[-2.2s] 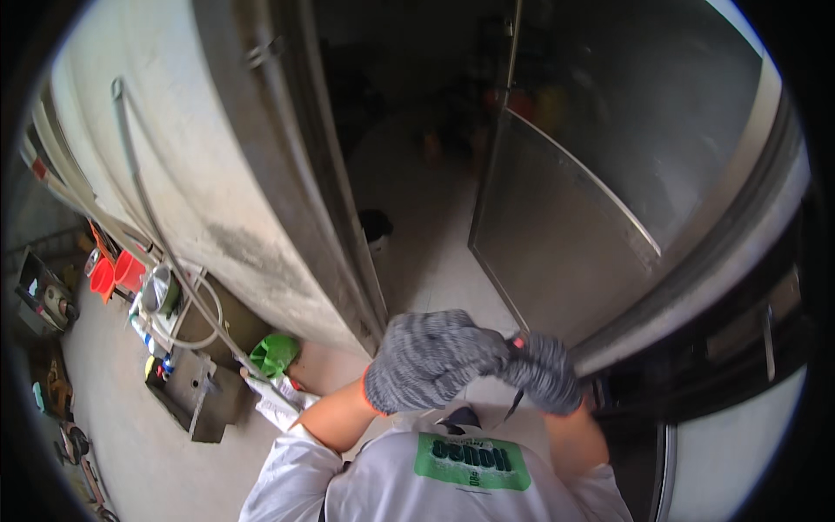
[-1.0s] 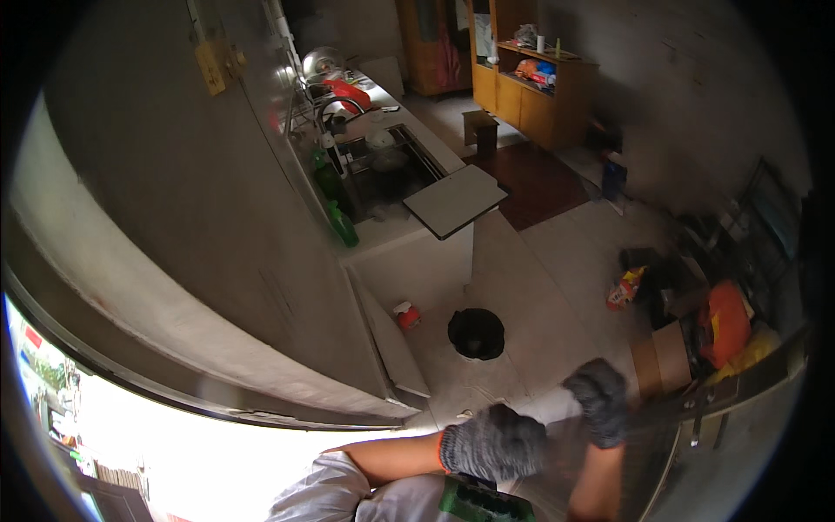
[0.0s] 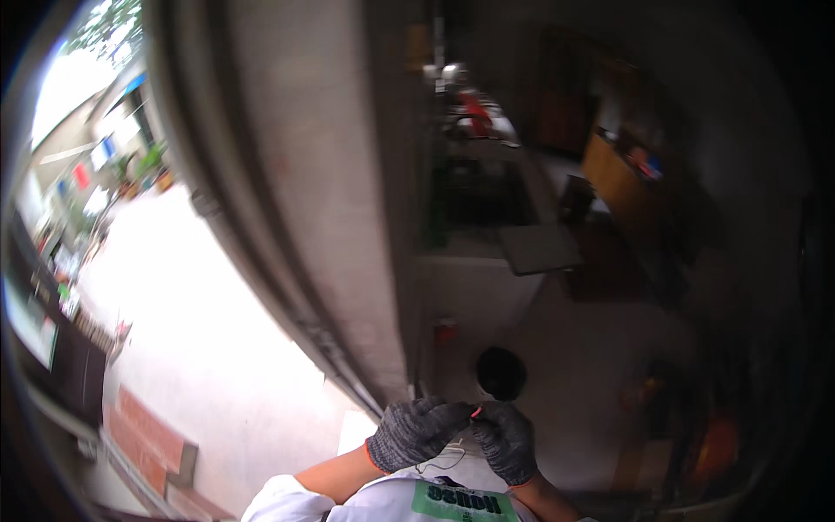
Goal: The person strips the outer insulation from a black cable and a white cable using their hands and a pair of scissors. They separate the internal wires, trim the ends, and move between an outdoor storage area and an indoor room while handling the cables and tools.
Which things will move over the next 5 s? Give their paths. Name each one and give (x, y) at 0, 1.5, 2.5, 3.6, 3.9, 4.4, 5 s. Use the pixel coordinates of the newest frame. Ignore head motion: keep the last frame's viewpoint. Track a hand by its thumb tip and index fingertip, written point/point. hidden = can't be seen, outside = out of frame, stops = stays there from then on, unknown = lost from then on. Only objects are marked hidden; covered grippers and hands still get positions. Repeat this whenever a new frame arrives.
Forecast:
white cable with red and blue wires: (457, 446) (196, 360) (185, 291) (128, 245) (127, 220) (131, 218) (135, 200)
black insulation strip: hidden hidden hidden (112, 238) (114, 217) (121, 208) (126, 192)
left hand: (460, 427)/(473, 406) (194, 369)/(192, 355) (175, 295)/(178, 286) (111, 241)/(118, 239) (114, 223)/(120, 222) (122, 211)/(123, 213) (126, 196)/(128, 196)
right hand: (472, 427)/(476, 409) (256, 303)/(251, 295) (185, 327)/(188, 322) (127, 238)/(129, 249) (129, 216)/(130, 224) (128, 213)/(127, 209) (133, 196)/(133, 196)

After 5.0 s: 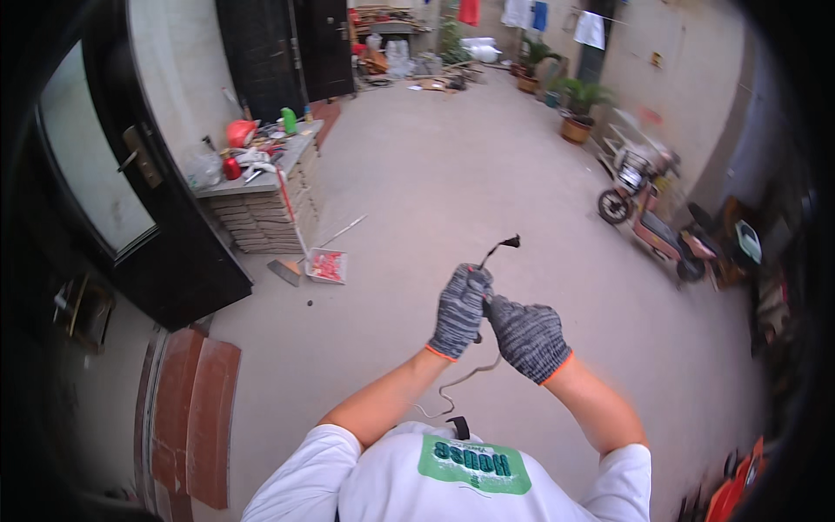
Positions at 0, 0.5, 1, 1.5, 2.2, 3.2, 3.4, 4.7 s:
white cable with red and blue wires: (485, 367) (478, 187) (457, 137) (431, 92) (437, 68) (424, 54) (421, 48) (399, 38)
black insulation strip: (492, 254) (472, 146) (462, 101) (444, 84) (431, 67) (420, 51) (416, 46) (420, 41)
left hand: (479, 275)/(487, 281) (468, 164)/(472, 161) (461, 121)/(467, 118) (447, 91)/(446, 91) (433, 72)/(433, 73) (425, 59)/(424, 56) (420, 52)/(420, 48) (391, 32)/(392, 34)
right hand: (502, 320)/(501, 312) (478, 166)/(475, 157) (470, 108)/(466, 101) (457, 80)/(453, 78) (437, 65)/(439, 65) (424, 51)/(422, 49) (422, 44)/(420, 44) (426, 36)/(426, 37)

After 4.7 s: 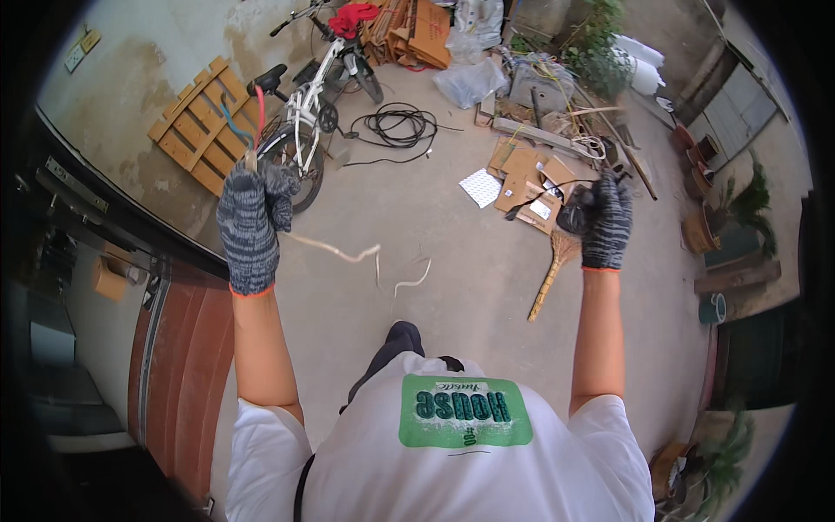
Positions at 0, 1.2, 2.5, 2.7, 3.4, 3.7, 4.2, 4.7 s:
white cable with red and blue wires: (333, 251) (415, 51) (483, 38) (495, 38) (538, 52) (544, 44) (549, 63) (533, 65)
black insulation strip: (548, 192) (587, 106) (591, 81) (593, 76) (562, 50) (559, 49) (563, 48) hidden
left hand: (243, 167)/(274, 174) outside (459, 1)/(456, 6) (478, 9)/(472, 12) (537, 37)/(535, 43) (556, 48)/(552, 52) (556, 52)/(553, 52) (528, 46)/(526, 50)
right hand: (608, 178)/(605, 178) (586, 102)/(583, 102) (595, 78)/(589, 79) (593, 71)/(587, 67) (570, 54)/(563, 42) (570, 54)/(559, 46) (575, 62)/(568, 53) (587, 90)/(589, 93)

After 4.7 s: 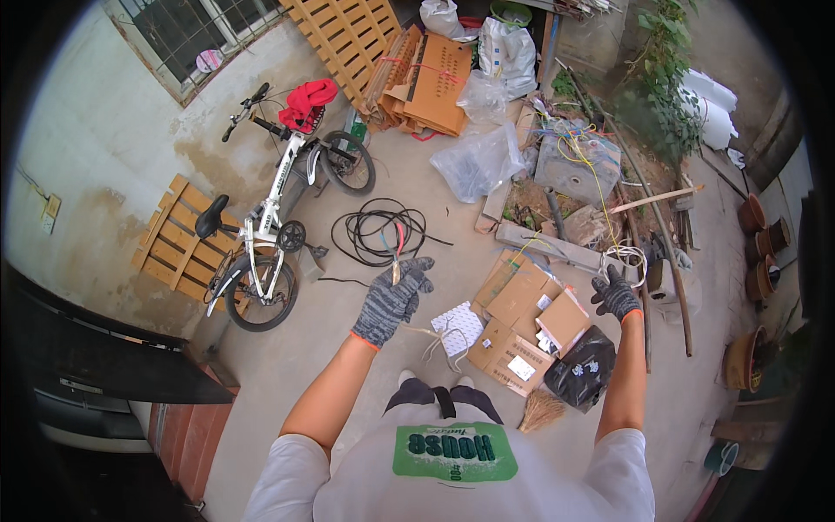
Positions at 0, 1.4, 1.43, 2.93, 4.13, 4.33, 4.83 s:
white cable with red and blue wires: (415, 329) (314, 247) (318, 247) (358, 163) hidden hidden hidden
left hand: (420, 274)/(428, 268) (295, 230)/(296, 231) (297, 233)/(299, 235) (363, 159)/(363, 164) (374, 158)/(375, 163) (375, 158)/(371, 162) (377, 125)/(368, 127)
right hand: (597, 276)/(606, 267) (489, 190)/(487, 194) (490, 183)/(489, 187) (359, 127)/(361, 129) (370, 181)/(371, 183) (370, 167)/(370, 168) (381, 120)/(380, 121)

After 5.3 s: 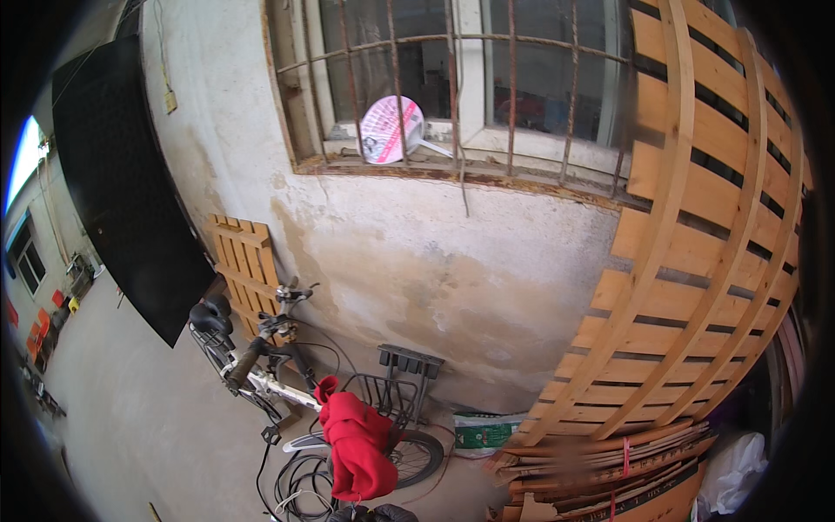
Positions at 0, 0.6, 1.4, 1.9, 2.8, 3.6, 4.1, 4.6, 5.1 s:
white cable with red and blue wires: hidden (202, 490) hidden hidden hidden (49, 376) (40, 350) (47, 331) (59, 303)
short yellow wire scrap: hidden (235, 485) (201, 447) hidden hidden hidden hidden hidden hidden
left hand: (364, 515)/(365, 511) (243, 504)/(240, 494) unknown
right hand: (378, 516)/(376, 514) (236, 493)/(235, 491) (193, 437)/(197, 444) (127, 504)/(131, 506) (153, 386)/(155, 388) (59, 383)/(59, 381) (43, 332)/(44, 331) (52, 321)/(54, 321) (61, 304)/(62, 304)

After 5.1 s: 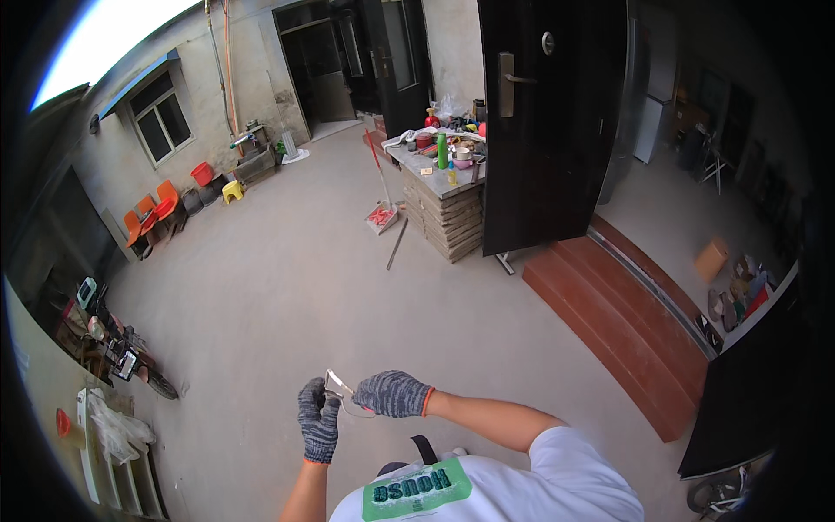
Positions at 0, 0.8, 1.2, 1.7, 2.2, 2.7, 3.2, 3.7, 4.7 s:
white cable with red and blue wires: (335, 381) (306, 175) (324, 176) (346, 189) (336, 177) (351, 177) (328, 163) (334, 154) (326, 148)
scissors with red and yellow handles: hidden hidden (456, 142) (456, 142) (456, 142) (457, 147) (448, 126) (343, 132) (347, 134)
green bottle: (442, 151) (442, 151) (442, 151) (442, 151) (442, 151) (444, 151) (446, 150) (409, 128) (409, 128)
left hand: (334, 399)/(326, 386) (313, 176)/(321, 177) (326, 181)/(335, 181) (338, 196)/(340, 196) (318, 179)/(324, 177) (321, 168)/(328, 166) (323, 157)/(326, 157) (334, 152)/(337, 153) (329, 145)/(331, 148)
right hand: (366, 406)/(368, 401) (327, 209)/(326, 213) (336, 193)/(337, 200) (373, 173)/(374, 173) (450, 151)/(455, 151) (460, 151)/(469, 149) (450, 130)/(456, 128) (353, 134)/(345, 145) (354, 138)/(350, 149)

